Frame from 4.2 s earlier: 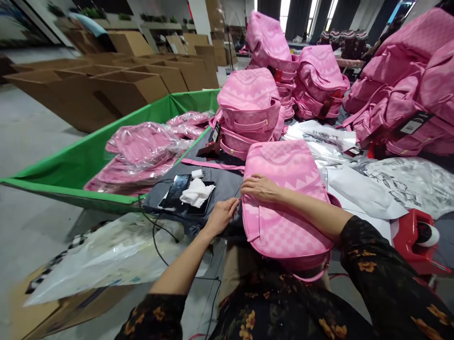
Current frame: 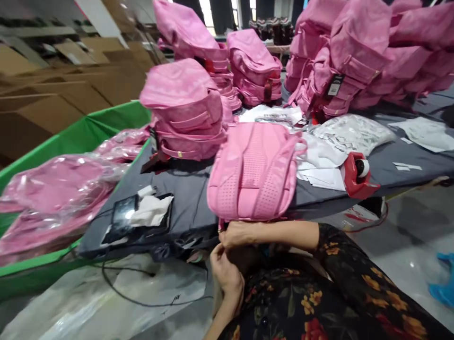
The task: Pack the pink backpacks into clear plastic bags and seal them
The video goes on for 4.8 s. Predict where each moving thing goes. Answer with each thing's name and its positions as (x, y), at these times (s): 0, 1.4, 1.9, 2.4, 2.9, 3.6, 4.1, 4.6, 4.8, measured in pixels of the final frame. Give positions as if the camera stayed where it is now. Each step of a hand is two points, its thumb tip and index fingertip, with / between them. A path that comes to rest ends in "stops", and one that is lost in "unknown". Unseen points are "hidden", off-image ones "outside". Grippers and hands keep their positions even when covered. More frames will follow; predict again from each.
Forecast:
pink patterned backpack: (255, 170) (234, 161) stops
white tissue paper sheet: (321, 153) (322, 161) (297, 223) (282, 226) (273, 232) (247, 220) (249, 217) (237, 225) (235, 224)
left hand: (226, 244)/(224, 236) (244, 214)/(242, 198) (291, 212)/(294, 216) (259, 215)/(255, 212) (250, 214)/(256, 225) (251, 218)/(245, 212) (250, 205)/(250, 207) (248, 210)/(247, 210) (244, 210)/(247, 210)
right hand: (225, 238)/(230, 243) (320, 167)/(323, 171) (305, 222)/(299, 208) (285, 220)/(283, 224) (272, 216)/(280, 220) (255, 208)/(258, 207) (258, 197)/(260, 201) (246, 211)/(247, 211) (250, 215)/(248, 212)

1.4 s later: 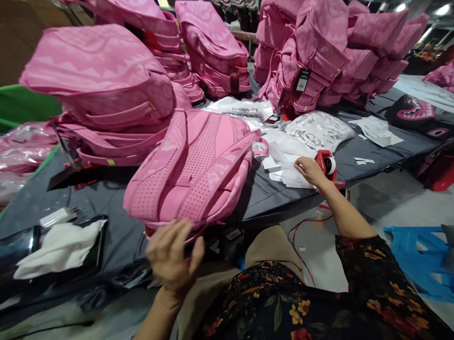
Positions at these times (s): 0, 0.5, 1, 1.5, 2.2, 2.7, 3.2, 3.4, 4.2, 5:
white tissue paper sheet: (292, 162) (267, 242) (254, 243) (246, 248) (214, 236) (219, 231) (207, 244) (205, 243) (212, 238) (225, 237)
left hand: (205, 234)/(197, 219) (263, 223)/(267, 224) (227, 227)/(224, 223) (214, 232)/(223, 242) (218, 232)/(211, 225) (217, 217)/(217, 218) (213, 225)/(213, 224) (207, 227)/(213, 224) (213, 221)/(213, 224) (219, 224)/(224, 215)
right hand: (292, 167)/(295, 170) (277, 233)/(271, 215) (258, 229)/(256, 232) (244, 226)/(252, 229) (223, 220)/(226, 218) (224, 209)/(228, 211) (210, 227)/(213, 226) (215, 232)/(212, 227) (217, 228)/(219, 225) (217, 219)/(225, 222)

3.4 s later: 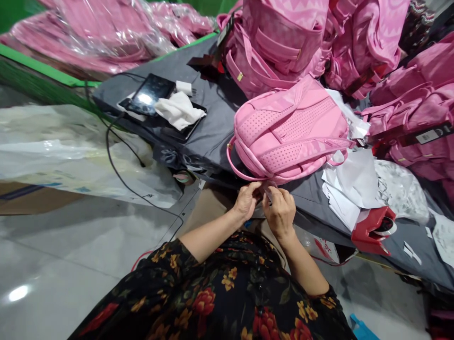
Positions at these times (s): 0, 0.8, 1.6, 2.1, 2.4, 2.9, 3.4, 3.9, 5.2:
pink patterned backpack: (289, 131) (289, 131) (289, 131) (289, 131) (289, 131) (289, 131) (289, 131) (289, 131) (297, 160)
white tissue paper sheet: (263, 195) (264, 195) (271, 202) (271, 207) (273, 209) (272, 209) (274, 207) (269, 206) (275, 235)
piece of clear tape: hidden hidden hidden hidden (384, 255) (382, 259) (281, 196) (273, 194) hidden
left hand: (265, 184)/(265, 185) (273, 184)/(267, 185) (275, 190)/(274, 186) (278, 194)/(268, 192) (279, 196)/(268, 191) (277, 196)/(267, 191) (282, 195)/(274, 190) (275, 190)/(274, 189) (236, 220)/(238, 218)
right hand: (267, 192)/(267, 187) (265, 191)/(267, 190) (275, 185)/(275, 192) (350, 223)/(345, 224) (395, 253)/(386, 258) (389, 256)/(384, 263) (281, 195)/(285, 200) (277, 189)/(279, 191) (287, 222)/(283, 227)

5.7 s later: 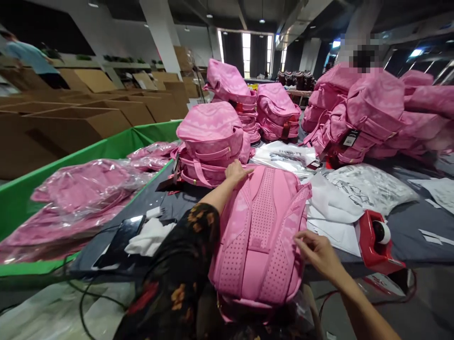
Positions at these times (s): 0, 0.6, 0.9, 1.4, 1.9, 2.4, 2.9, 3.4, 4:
left hand: (251, 171)/(243, 166) (229, 174)/(222, 176) (225, 171)/(220, 170) (226, 171)/(220, 171) (225, 166)/(222, 170) unknown
right hand: (294, 242)/(293, 246) (235, 180)/(232, 176) (259, 165)/(257, 161) (252, 163)/(253, 168) (235, 180)/(234, 177) (225, 187)/(228, 192) (243, 197)/(243, 197) (301, 188)/(302, 196) (291, 187)/(296, 189)

